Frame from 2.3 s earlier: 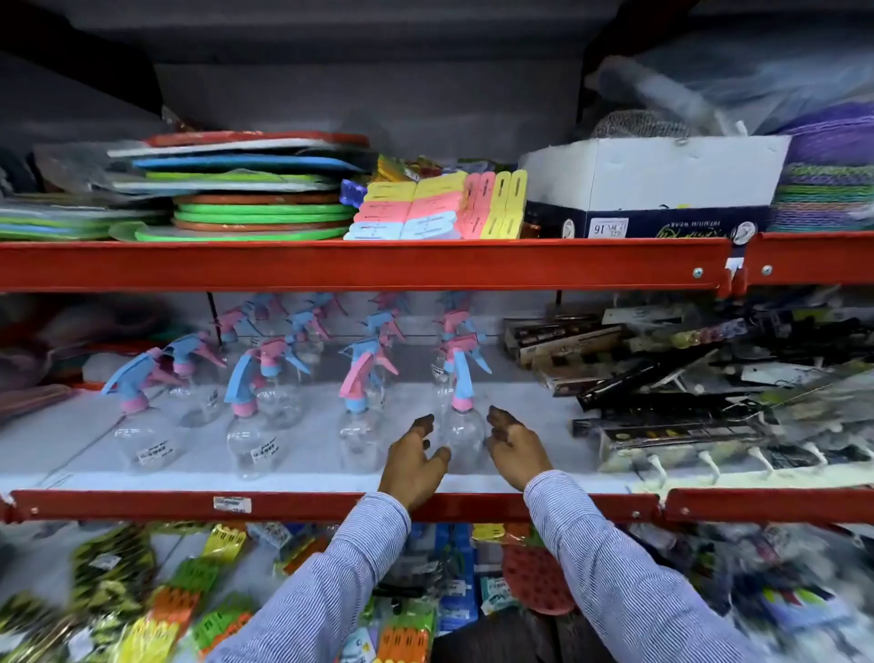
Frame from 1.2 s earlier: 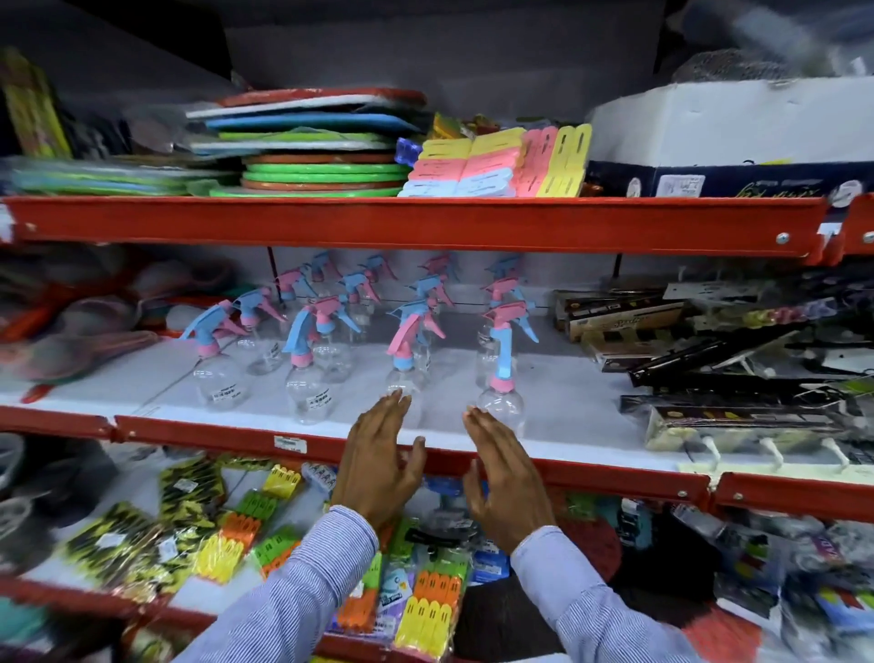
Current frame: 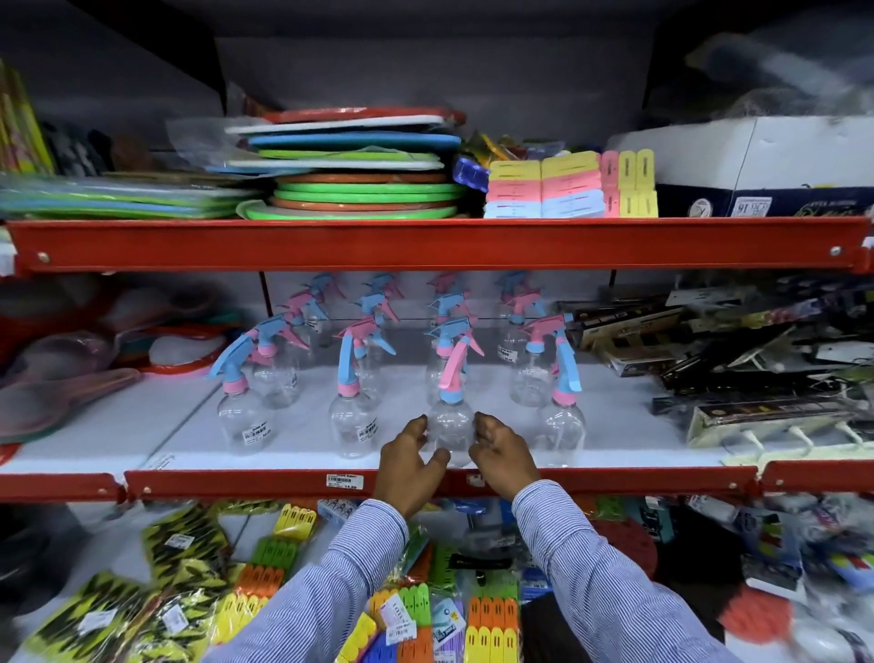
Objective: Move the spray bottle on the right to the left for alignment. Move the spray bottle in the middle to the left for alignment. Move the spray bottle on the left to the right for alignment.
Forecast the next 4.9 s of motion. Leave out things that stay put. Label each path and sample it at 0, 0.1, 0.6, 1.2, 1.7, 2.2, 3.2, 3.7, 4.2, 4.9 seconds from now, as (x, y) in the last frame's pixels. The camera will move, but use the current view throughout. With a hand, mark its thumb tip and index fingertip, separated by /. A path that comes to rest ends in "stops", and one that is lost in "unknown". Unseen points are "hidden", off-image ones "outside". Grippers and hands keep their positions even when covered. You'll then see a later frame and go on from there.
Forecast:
clear spray bottle with blue head: (238, 395) (238, 395) (238, 395) (238, 395) (238, 395) (238, 395) (232, 397) (228, 409) stops
left hand: (444, 452)/(437, 425) (444, 453)/(436, 425) (392, 470)/(380, 424) (322, 447)/(307, 401) (319, 440)/(329, 420) (296, 458)/(293, 410) (206, 440)/(217, 406) (191, 454)/(190, 415) (182, 440)/(198, 416) (177, 447)/(189, 413)
right hand: (474, 451)/(459, 429) (475, 453)/(464, 426) (452, 481)/(445, 423) (357, 442)/(386, 399) (355, 446)/(364, 413) (355, 455)/(374, 406) (236, 435)/(243, 410) (230, 451)/(263, 408) (236, 452)/(250, 423) (254, 455)/(257, 421)

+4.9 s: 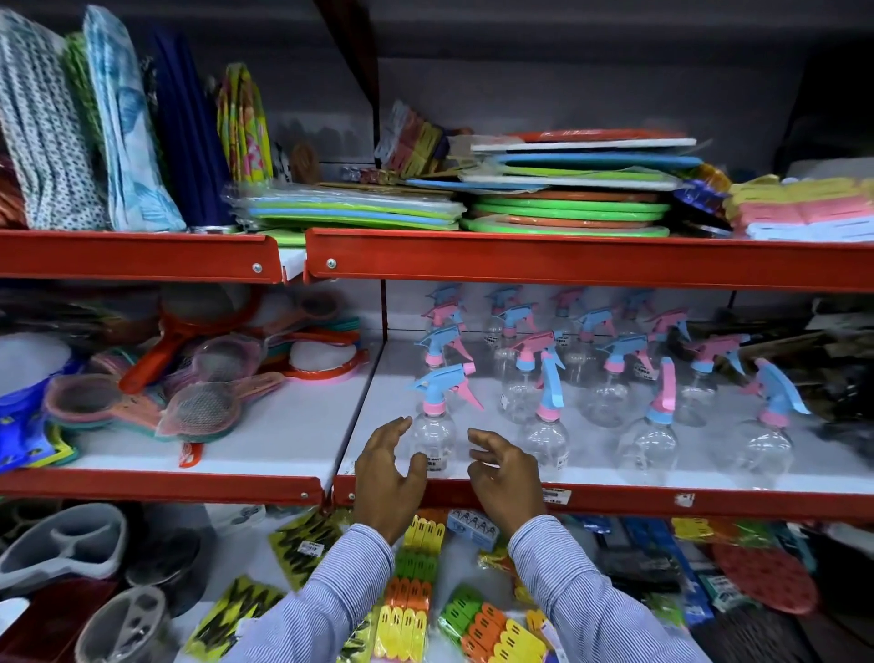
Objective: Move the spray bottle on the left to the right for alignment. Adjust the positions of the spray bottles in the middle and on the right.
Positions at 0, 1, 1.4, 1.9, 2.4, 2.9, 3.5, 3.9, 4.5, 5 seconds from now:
left hand: (418, 454)/(412, 420) (543, 454)/(523, 427) (538, 454)/(523, 425) (538, 454)/(521, 424) (613, 471)/(612, 435) (685, 479)/(647, 438) (678, 477)/(639, 436) (662, 472)/(631, 429) (766, 490)/(757, 450) (800, 485)/(761, 443)
right hand: (478, 465)/(470, 431) (573, 464)/(565, 441) (567, 467)/(561, 431) (572, 467)/(565, 432) (687, 472)/(677, 456) (680, 467)/(668, 426) (694, 477)/(677, 439) (698, 477)/(680, 444) (823, 483)/(820, 458) (807, 474)/(785, 442)

